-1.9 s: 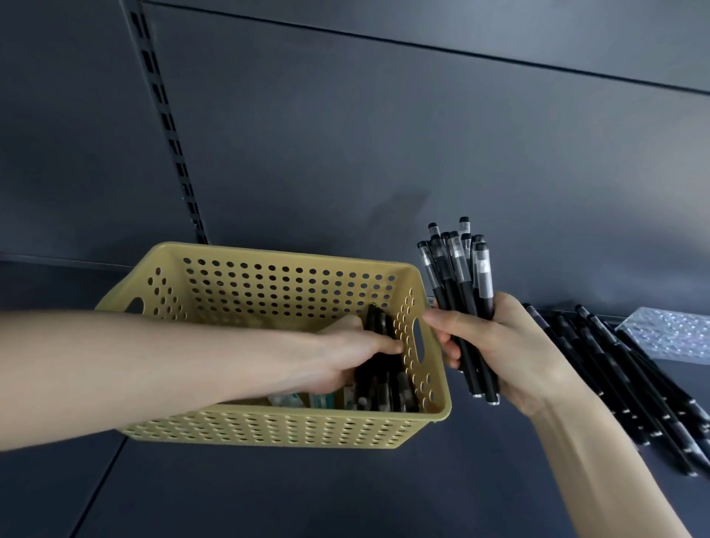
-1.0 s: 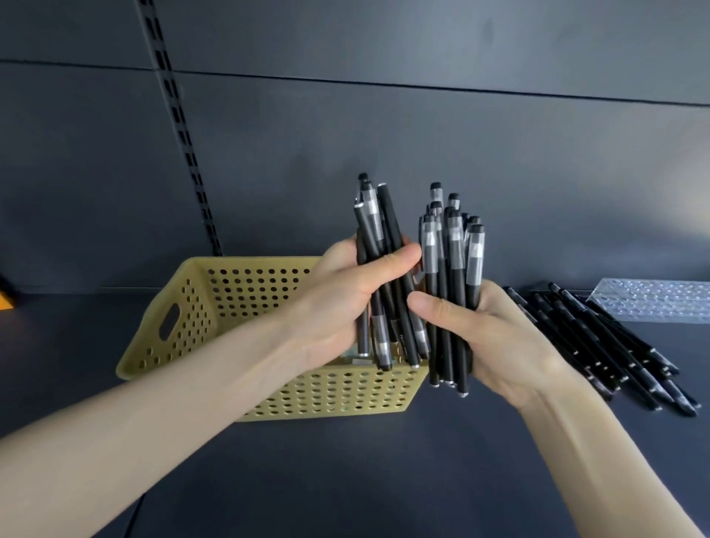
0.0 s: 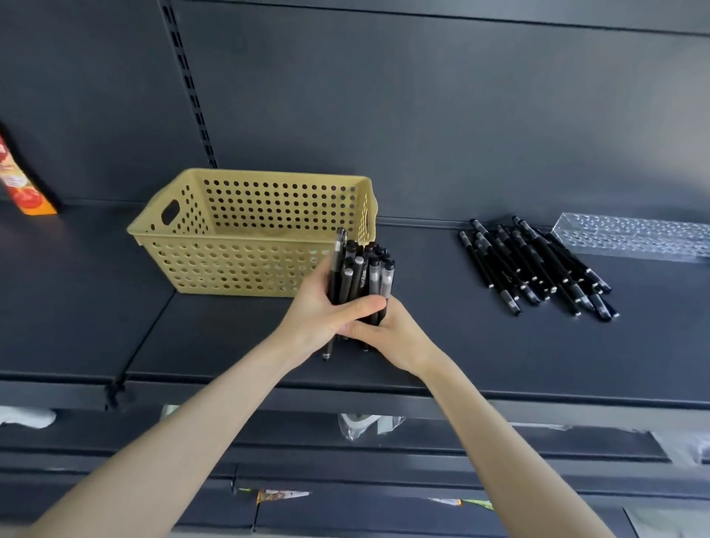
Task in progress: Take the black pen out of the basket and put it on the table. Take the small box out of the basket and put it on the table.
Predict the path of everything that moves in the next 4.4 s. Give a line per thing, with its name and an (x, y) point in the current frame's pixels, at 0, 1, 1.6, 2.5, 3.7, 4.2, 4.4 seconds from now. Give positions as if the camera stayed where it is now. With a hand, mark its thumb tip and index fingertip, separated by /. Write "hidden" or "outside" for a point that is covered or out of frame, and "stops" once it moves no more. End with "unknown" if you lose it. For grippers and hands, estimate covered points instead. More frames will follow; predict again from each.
bunch of black pens: (376, 291) (595, 280) (563, 232) (544, 255) stops
bunch of black pens: (346, 288) (559, 277) (520, 243) (509, 261) (515, 264) stops
yellow perforated plastic basket: (261, 235) (261, 235) (261, 235) (261, 235) (261, 235) (283, 205) (293, 209)
left hand: (385, 299)/(373, 261) (589, 242)/(583, 244) (547, 206)/(507, 215) (527, 242)/(496, 228) (229, 242)/(187, 227) (217, 245)/(177, 224) (229, 258)/(187, 225)
right hand: (336, 317)/(334, 296) (579, 279)/(553, 265) (553, 229)/(554, 240) (555, 245)/(558, 239) (337, 248)/(362, 239) (341, 245)/(365, 221) (337, 261)/(368, 231)

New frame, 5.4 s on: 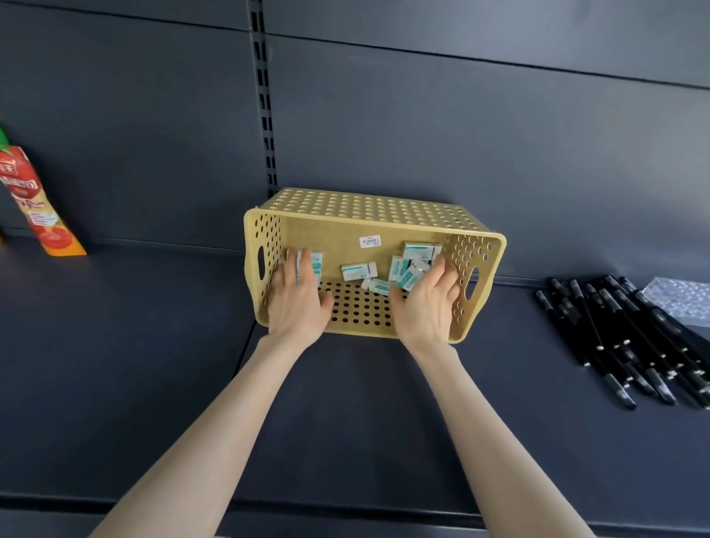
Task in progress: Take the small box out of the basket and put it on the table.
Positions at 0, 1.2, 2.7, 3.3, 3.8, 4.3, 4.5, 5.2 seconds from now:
small white and teal boxes: (311, 270) (333, 273) (365, 290) outside outside outside outside outside
small white and teal boxes: (413, 275) (394, 279) (431, 279) outside outside outside outside outside
left hand: (328, 288)/(304, 248) (338, 279)/(327, 274) (366, 282)/(365, 274) outside outside outside outside outside
right hand: (396, 281)/(441, 255) (380, 287)/(394, 269) (411, 280)/(409, 269) outside outside outside outside outside

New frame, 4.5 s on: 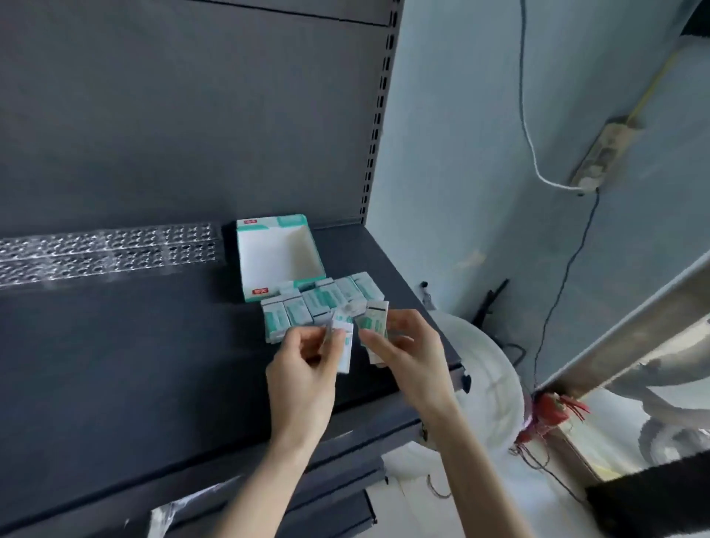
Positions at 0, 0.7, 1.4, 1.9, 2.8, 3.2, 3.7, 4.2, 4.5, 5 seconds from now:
small white and teal boxes: (339, 345) (350, 335) (353, 340) hidden hidden hidden hidden hidden hidden hidden
left hand: (343, 328)/(334, 332) (352, 322)/(338, 338) (348, 318)/(336, 341) (224, 382)/(218, 366) unknown
right hand: (361, 329)/(373, 316) (369, 320)/(375, 340) (376, 318)/(390, 345) (310, 344)/(301, 330) outside outside outside outside outside outside

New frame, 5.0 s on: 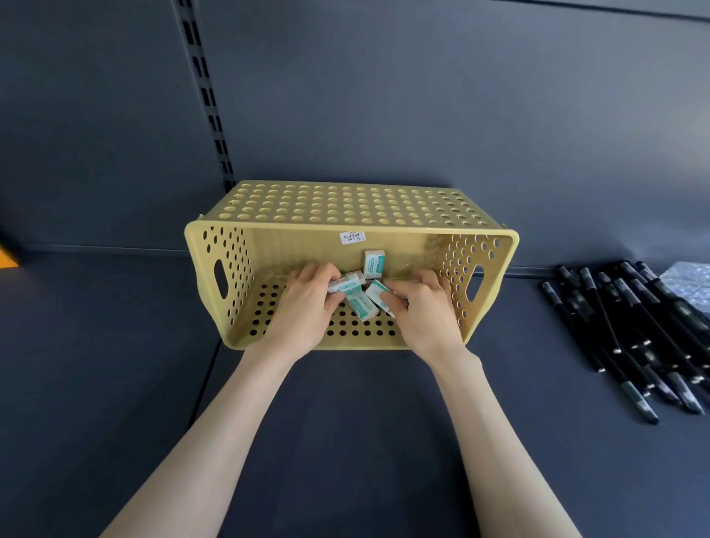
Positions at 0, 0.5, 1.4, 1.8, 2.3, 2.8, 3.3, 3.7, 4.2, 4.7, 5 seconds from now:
small white and teal boxes: (345, 284) (338, 287) (357, 298) (352, 293) (321, 291) (318, 290) (323, 289) (333, 302) (331, 295) (338, 306) (333, 314)
small white and teal boxes: (383, 296) (385, 304) (389, 305) (383, 314) (366, 282) (359, 267) (394, 280) (384, 302) (391, 300) (391, 308) (384, 321)
left hand: (339, 292)/(335, 279) (342, 291)/(334, 268) (362, 290)/(357, 304) (358, 299)/(357, 303) (319, 290)/(323, 302) (318, 288)/(324, 298) (321, 290)/(324, 303) (336, 294)/(336, 307) (335, 283)/(333, 292) (347, 293)/(334, 296) (347, 304)/(326, 286)
right hand: (387, 288)/(383, 278) (388, 298)/(393, 287) (392, 296)/(402, 322) (374, 307)/(384, 313) (359, 279)/(372, 262) (348, 271)/(365, 262) (385, 274)/(401, 266) (376, 292)/(378, 299) (383, 293)/(393, 284) (400, 287)/(401, 308) (374, 302)/(387, 300)

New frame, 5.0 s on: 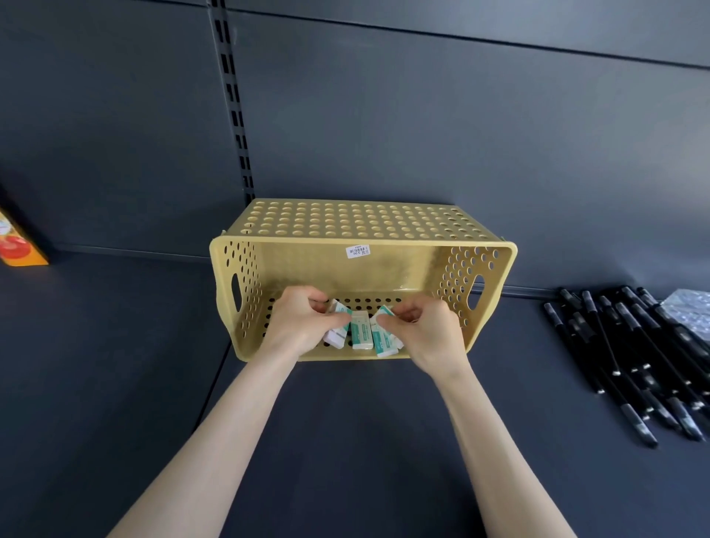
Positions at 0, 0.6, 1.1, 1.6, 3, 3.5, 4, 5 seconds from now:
small white and teal boxes: (337, 323) (361, 329) (357, 329) (361, 330) (356, 316) (520, 407) outside outside
small white and teal boxes: (386, 332) (388, 330) (391, 323) (391, 320) (386, 316) (643, 455) outside outside
left hand: (351, 314)/(332, 296) (371, 312)/(360, 308) (361, 312)/(353, 307) (370, 309)/(346, 295) (358, 303)/(359, 293) (532, 387)/(549, 390) outside outside
right hand: (377, 313)/(390, 312) (384, 331)/(389, 325) (390, 321)/(396, 309) (392, 317)/(405, 332) (383, 314)/(374, 299) (638, 448)/(602, 417) outside outside

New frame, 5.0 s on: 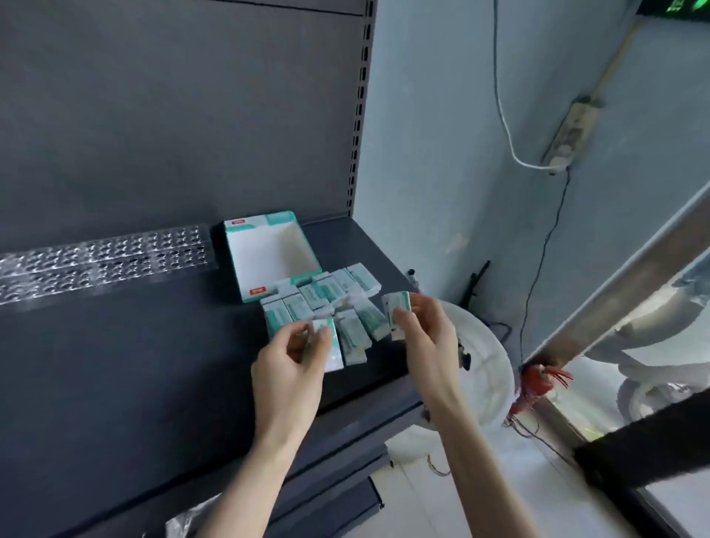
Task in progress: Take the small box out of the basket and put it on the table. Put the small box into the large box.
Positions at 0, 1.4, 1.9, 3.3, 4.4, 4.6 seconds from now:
small white and teal boxes: (397, 313) (383, 308) stops
small white and teal box: hidden hidden (359, 270) (247, 224) (251, 241) (251, 243)
small white and teal box: hidden hidden (299, 291) (217, 217) (219, 265) (219, 265)
left hand: (327, 324)/(323, 329) (323, 321)/(322, 339) (288, 277)/(294, 280) (241, 210)/(244, 219) (239, 259)/(226, 274) (239, 259)/(226, 274)
right hand: (397, 308)/(394, 298) (380, 297)/(386, 299) (356, 265)/(360, 263) (243, 240)/(235, 211) (266, 243)/(259, 241) (268, 241)/(257, 244)

